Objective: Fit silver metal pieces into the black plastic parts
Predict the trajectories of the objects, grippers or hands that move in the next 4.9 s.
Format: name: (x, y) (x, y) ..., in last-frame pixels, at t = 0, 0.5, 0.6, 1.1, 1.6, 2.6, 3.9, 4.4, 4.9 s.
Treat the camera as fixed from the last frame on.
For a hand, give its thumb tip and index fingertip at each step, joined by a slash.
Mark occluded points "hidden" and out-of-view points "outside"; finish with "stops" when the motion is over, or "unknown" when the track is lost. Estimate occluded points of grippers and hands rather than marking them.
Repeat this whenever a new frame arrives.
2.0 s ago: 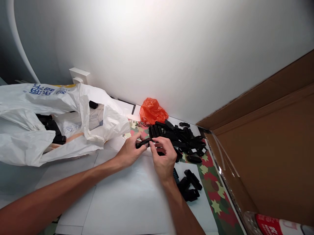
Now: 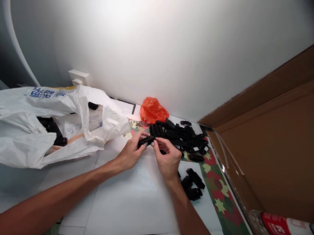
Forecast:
black plastic part: (146, 140) (146, 142) (146, 142) (147, 142) (146, 141) (143, 143) (143, 147) (143, 146) (142, 144)
left hand: (145, 146)/(151, 139) (146, 146)/(151, 140) (146, 146)/(152, 140) (145, 144)/(148, 141) (145, 144)/(148, 139) (152, 143)/(147, 143) (154, 149)/(144, 147) (151, 150)/(144, 148) (149, 148)/(143, 144)
right hand: (155, 142)/(155, 139) (154, 141)/(154, 139) (153, 141)/(153, 139) (155, 140)/(150, 139) (154, 140)/(150, 136) (152, 142)/(145, 137) (152, 142)/(151, 152) (152, 142)/(153, 152) (153, 141)/(152, 147)

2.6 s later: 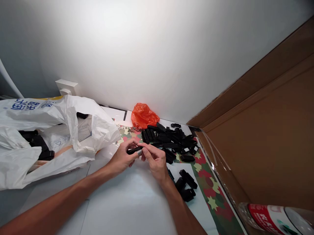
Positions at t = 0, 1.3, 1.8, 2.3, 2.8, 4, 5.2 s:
black plastic part: (135, 150) (135, 155) (136, 154) (135, 151) (130, 144) (129, 153) (139, 172)
left hand: (144, 150)/(140, 150) (146, 156)/(137, 155) (144, 157)/(137, 155) (141, 155)/(136, 152) (134, 147)/(132, 143) (132, 144)/(133, 154) (135, 179)/(131, 177)
right hand: (143, 148)/(137, 144) (144, 149)/(144, 159) (144, 149)/(146, 158) (145, 147)/(144, 154) (148, 145)/(145, 147) (132, 140)/(130, 141) (126, 141)/(124, 140)

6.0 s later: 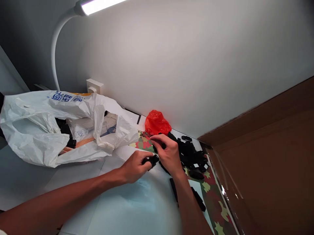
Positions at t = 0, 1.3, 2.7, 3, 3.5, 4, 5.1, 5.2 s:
black plastic part: (151, 161) (148, 153) (148, 150) (148, 151) (151, 155) (150, 155) (174, 143) (181, 146)
flat silver metal strip: hidden hidden (152, 153) (152, 153) (154, 159) (152, 160) (150, 147) (151, 149)
left hand: (149, 166)/(147, 168) (150, 158)/(149, 159) (157, 152)/(153, 156) (157, 151)/(155, 156) (157, 160)/(154, 161) (156, 162)/(149, 161) (154, 146)/(156, 145) (153, 149)/(156, 148)
right hand: (152, 141)/(149, 140) (156, 151)/(156, 153) (159, 148)/(153, 147) (158, 149)/(153, 147) (161, 152)/(157, 157) (159, 154)/(159, 160) (184, 141)/(181, 146) (189, 142)/(188, 149)

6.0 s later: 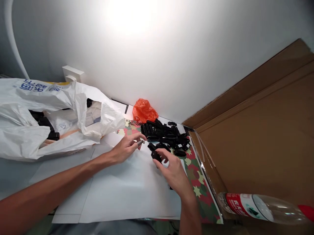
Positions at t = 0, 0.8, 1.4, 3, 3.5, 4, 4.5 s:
black plastic part: (156, 156) (135, 137) (136, 135) (134, 134) (136, 135) stops
flat silver metal strip: (140, 143) (137, 135) (133, 130) (132, 129) (134, 131) stops
left hand: (140, 144)/(147, 143) (142, 133)/(138, 135) (135, 129)/(136, 137) (135, 130)/(130, 136) (138, 129)/(132, 137) stops
right hand: (155, 159)/(153, 153) (127, 163)/(124, 163) (84, 190)/(87, 182) (140, 136)/(141, 138) stops

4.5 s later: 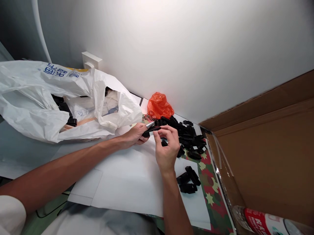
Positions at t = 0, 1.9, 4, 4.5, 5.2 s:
black plastic part: (151, 131) (147, 127) (145, 128) (147, 131) (153, 131)
flat silver metal strip: (151, 125) (153, 132) hidden hidden (155, 133)
left hand: (157, 123)/(146, 132) (157, 134)/(151, 130) (146, 125)/(144, 132) (148, 125)/(149, 128) (159, 135)/(160, 133)
right hand: (157, 131)/(155, 134) (156, 131)/(151, 133) (146, 121)/(142, 121) (159, 124)/(160, 123) (169, 129)/(167, 126)

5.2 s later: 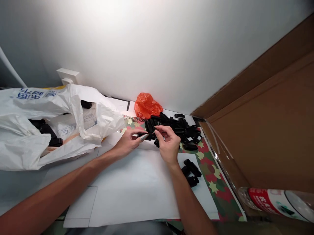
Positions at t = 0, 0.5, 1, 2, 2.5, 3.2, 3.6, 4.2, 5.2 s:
black plastic part: (141, 135) (143, 130) (145, 133) (148, 134) (143, 135) (139, 136) (139, 134) (137, 132) (140, 136)
left hand: (148, 138)/(150, 135) (147, 133)/(146, 131) (147, 138)/(148, 133) (149, 139)/(147, 137) (147, 132)/(147, 133) (147, 136)/(143, 136) (145, 139)/(138, 136) stops
right hand: (156, 130)/(154, 127) (157, 129)/(156, 127) (156, 130)/(153, 131) (154, 129)/(150, 130) (151, 130)/(147, 129) (147, 133)/(143, 132) (146, 133)/(142, 132) (148, 129)/(142, 131) (150, 133)/(148, 139)

